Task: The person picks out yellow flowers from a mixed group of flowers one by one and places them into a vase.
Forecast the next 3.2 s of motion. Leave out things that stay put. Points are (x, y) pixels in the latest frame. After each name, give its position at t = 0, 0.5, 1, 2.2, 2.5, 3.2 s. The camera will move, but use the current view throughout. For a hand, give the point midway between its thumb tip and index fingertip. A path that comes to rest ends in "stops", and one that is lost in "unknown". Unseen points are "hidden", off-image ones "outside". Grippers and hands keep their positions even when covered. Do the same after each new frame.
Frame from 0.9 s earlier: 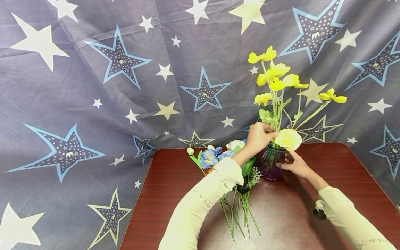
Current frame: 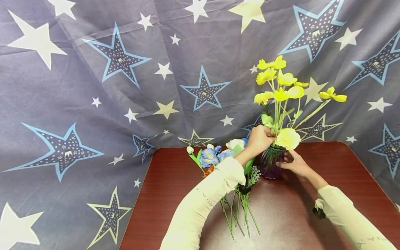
yellow poppy flower sprig: (281, 96) (282, 96) (278, 95) (281, 99) (281, 100) (282, 105)

